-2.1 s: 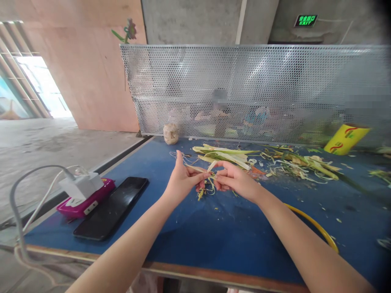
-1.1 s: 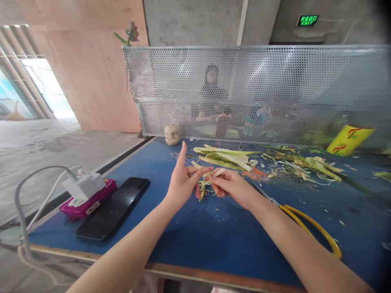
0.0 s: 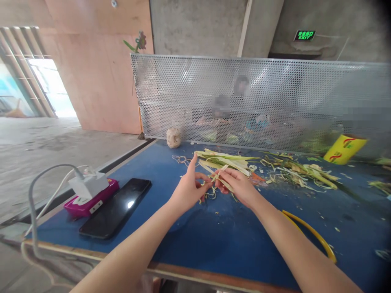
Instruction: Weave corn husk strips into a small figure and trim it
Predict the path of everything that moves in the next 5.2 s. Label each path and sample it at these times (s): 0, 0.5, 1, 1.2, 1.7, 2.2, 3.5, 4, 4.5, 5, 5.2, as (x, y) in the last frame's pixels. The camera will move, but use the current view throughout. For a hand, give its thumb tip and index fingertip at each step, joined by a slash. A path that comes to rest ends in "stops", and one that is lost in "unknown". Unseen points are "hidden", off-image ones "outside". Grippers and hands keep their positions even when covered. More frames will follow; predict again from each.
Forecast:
left hand: (212, 184)/(195, 154) (217, 183)/(187, 153) (217, 181)/(192, 154) (213, 176)/(188, 155) (212, 175)/(180, 153) (211, 176)/(184, 152) (216, 183)/(197, 156) (215, 182)/(190, 151) (214, 180)/(188, 151) (212, 177)/(181, 151) (210, 174)/(184, 153)
right hand: (216, 172)/(213, 177) (213, 178)/(209, 177) (218, 175)/(217, 176) (220, 170)/(216, 173) (210, 181)/(209, 186) (209, 181)/(210, 192) (214, 174)/(214, 179) (215, 175)/(210, 166) (214, 175)/(211, 165) (216, 176)/(212, 166) (215, 177)/(207, 173)

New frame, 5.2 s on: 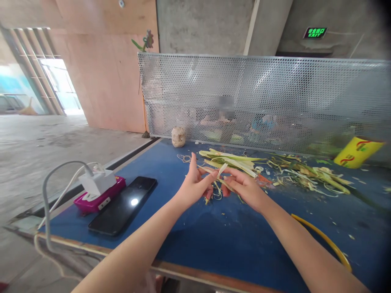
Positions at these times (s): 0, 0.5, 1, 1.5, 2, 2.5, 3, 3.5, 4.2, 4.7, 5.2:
left hand: (218, 174)/(190, 152) (223, 180)/(194, 155) (223, 181)/(199, 157) (220, 180)/(196, 152) (219, 182)/(197, 151) (222, 185)/(200, 156) (216, 175)/(198, 153) (222, 182)/(198, 152) (217, 177)/(190, 159) (218, 179)/(194, 159) (216, 183)/(196, 155)
right hand: (222, 177)/(214, 173) (223, 175)/(219, 178) (225, 174)/(222, 177) (225, 172)/(222, 170) (218, 178)/(216, 179) (222, 175)/(221, 178) (223, 174)/(218, 168) (226, 173)/(222, 166) (222, 184)/(222, 169) (221, 183)/(218, 186) (216, 180)/(219, 183)

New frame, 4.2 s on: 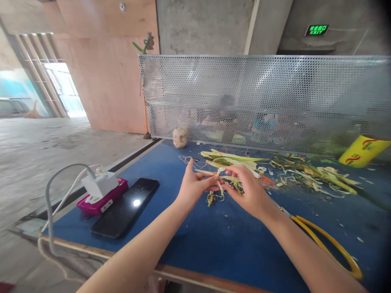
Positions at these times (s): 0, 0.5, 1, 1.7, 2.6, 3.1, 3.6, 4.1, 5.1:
left hand: (220, 178)/(192, 161) (221, 180)/(197, 160) (219, 184)/(198, 156) (222, 182)/(200, 161) (223, 184)/(196, 159) (225, 185)/(199, 160) (220, 180)/(192, 160) (222, 188)/(200, 161) (225, 189)/(204, 161)
right hand: (225, 185)/(225, 170) (224, 185)/(222, 187) (219, 181)/(223, 184) (222, 182)/(223, 182) (221, 182)/(224, 185) (222, 180)/(224, 173) (223, 181)/(226, 179) (224, 184)/(217, 184) (226, 177)/(230, 173)

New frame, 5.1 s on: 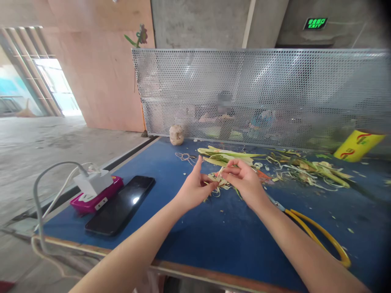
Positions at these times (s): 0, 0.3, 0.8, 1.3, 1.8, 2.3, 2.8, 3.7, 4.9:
pale corn husk strip weaving: (220, 177) (216, 180) (216, 182) (217, 183) (218, 185) (219, 181) (221, 180) (223, 178) (221, 174)
left hand: (220, 185)/(199, 158) (221, 186)/(201, 160) (221, 186)/(200, 161) (216, 183)/(202, 165) (218, 193)/(205, 165) (219, 189)/(206, 158) (220, 188)/(208, 158) (221, 183)/(206, 156) (218, 181)/(204, 158)
right hand: (220, 173)/(225, 169) (218, 182)/(218, 183) (220, 182)/(222, 185) (221, 183)/(225, 186) (222, 186)/(225, 192) (220, 185)/(221, 177) (220, 185)/(220, 172) (220, 182)/(221, 169) (225, 175)/(226, 164)

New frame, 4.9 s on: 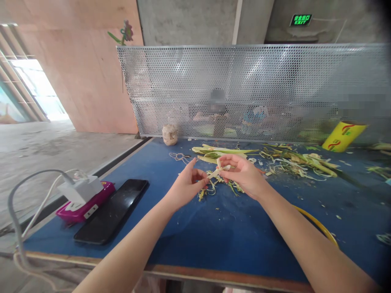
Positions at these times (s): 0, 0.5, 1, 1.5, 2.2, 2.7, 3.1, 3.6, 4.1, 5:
left hand: (212, 180)/(197, 157) (214, 183)/(196, 153) (212, 178)/(195, 149) (216, 180)/(198, 150) (214, 178)/(202, 153) (213, 174)/(197, 151) (217, 185)/(205, 155) (217, 183)/(211, 163) (212, 175)/(201, 155) (207, 179)/(190, 149)
right hand: (218, 173)/(219, 162) (214, 181)/(215, 161) (218, 166)/(221, 151) (212, 175)/(215, 184) (211, 173)/(213, 186) (214, 174)/(220, 187) (213, 173)/(219, 185) (213, 171)/(220, 185) (209, 178)/(208, 180) (211, 177)/(216, 182)

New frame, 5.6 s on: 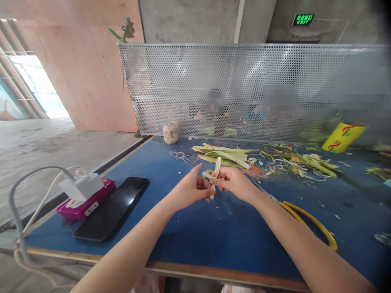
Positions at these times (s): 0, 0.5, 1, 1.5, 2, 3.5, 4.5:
pale corn husk strip weaving: (214, 176) (215, 174) (214, 175) (210, 184) (209, 177) (217, 175) (214, 172)
left hand: (217, 193)/(205, 164) (217, 184)/(202, 157) (210, 176)/(197, 151) (215, 179)/(199, 150) (208, 170)/(195, 149) (221, 186)/(210, 157) (209, 178)/(193, 148)
right hand: (209, 182)/(212, 181) (215, 170)/(214, 178) (210, 178)/(214, 182) (205, 186)/(210, 192) (209, 175)/(212, 186) (215, 167)/(211, 171) (212, 173)/(214, 178)

